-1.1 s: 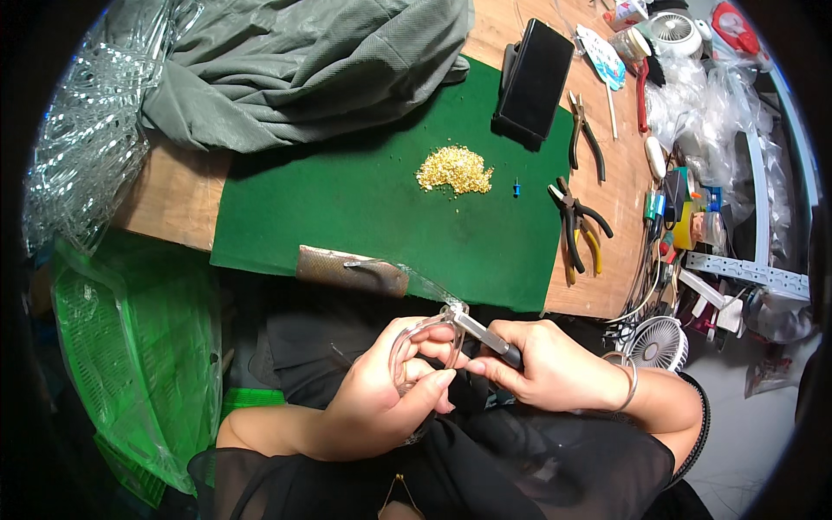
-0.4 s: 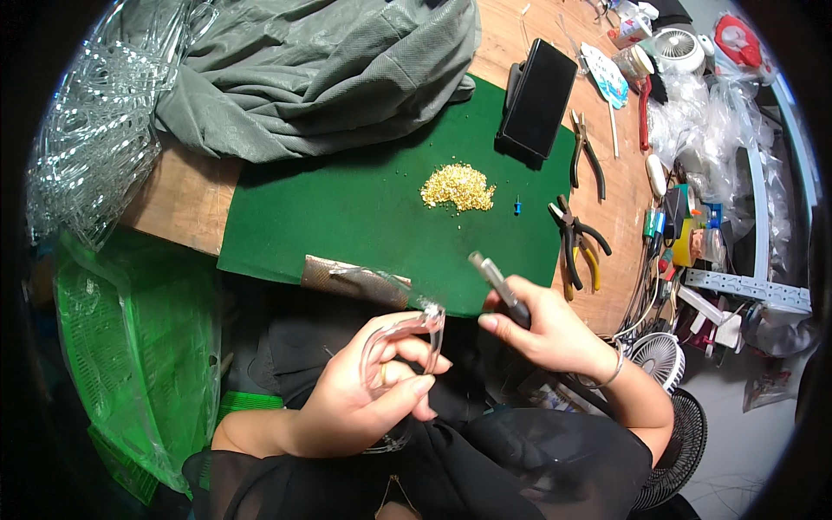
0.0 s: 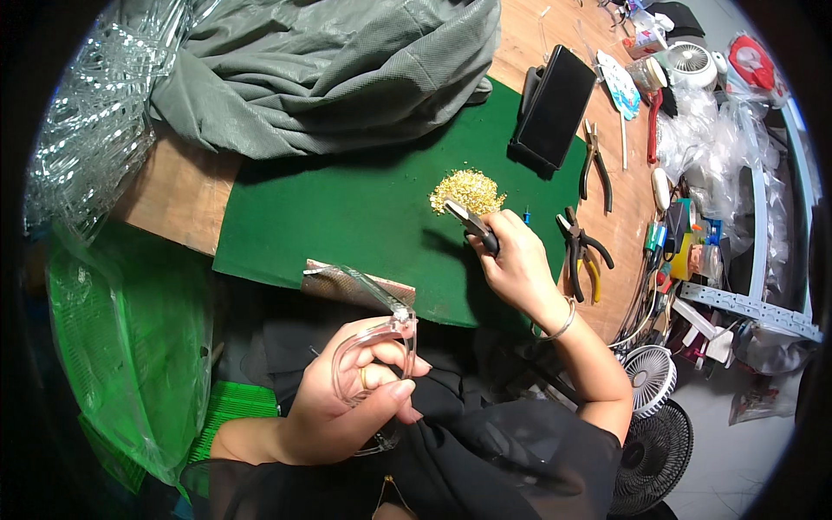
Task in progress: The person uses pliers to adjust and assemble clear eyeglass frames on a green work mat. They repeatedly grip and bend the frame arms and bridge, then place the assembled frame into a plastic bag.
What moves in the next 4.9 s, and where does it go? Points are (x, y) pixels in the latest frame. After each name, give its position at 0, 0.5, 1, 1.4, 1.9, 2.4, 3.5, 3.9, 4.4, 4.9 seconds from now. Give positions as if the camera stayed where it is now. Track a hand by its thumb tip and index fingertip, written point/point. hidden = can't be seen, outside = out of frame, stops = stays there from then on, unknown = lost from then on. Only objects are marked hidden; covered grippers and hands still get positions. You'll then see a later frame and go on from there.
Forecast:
clear eyeglass frame: (382, 338) (420, 345) (440, 358) (445, 361) (446, 366) (430, 363) (427, 361) (422, 367) (420, 361) (414, 357)
black-handled pliers with white jaws: (477, 230) (502, 215) (533, 377) (543, 377) (543, 374) (498, 375) (488, 375) (492, 368) (487, 371) (478, 363)
left hand: (407, 389)/(404, 318) (435, 391)/(438, 322) (451, 411)/(460, 347) (456, 418)/(467, 354) (451, 419)/(461, 361) (441, 415)/(448, 360) (440, 408)/(443, 363) (424, 414)/(436, 367) (413, 405)/(443, 383) (396, 393)/(437, 372)
right hand: (474, 239)/(485, 231) (479, 241)/(486, 237) (458, 346)/(472, 345) (460, 367)/(474, 355) (462, 375)/(474, 358) (480, 403)/(466, 386) (463, 401)/(484, 399) (478, 386)/(475, 357) (487, 372)/(481, 342) (480, 363)/(481, 343)

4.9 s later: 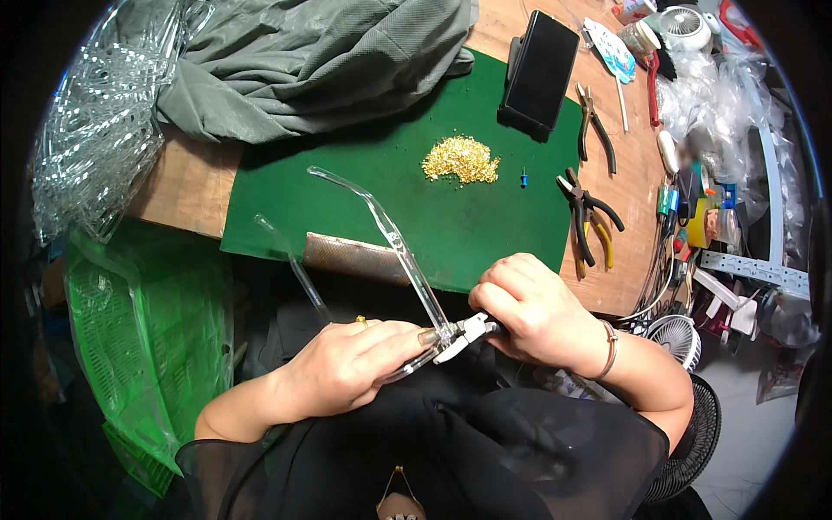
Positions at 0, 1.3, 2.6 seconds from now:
clear eyeglass frame: (411, 318) (306, 263) (381, 246)
black-handled pliers with white jaws: (481, 326) (459, 235) (463, 193)
left hand: (396, 359)/(433, 332) (368, 319)/(342, 285) (418, 330)/(417, 257)
right hand: (484, 328)/(481, 304) (469, 248)/(463, 198) (470, 204)/(471, 194)

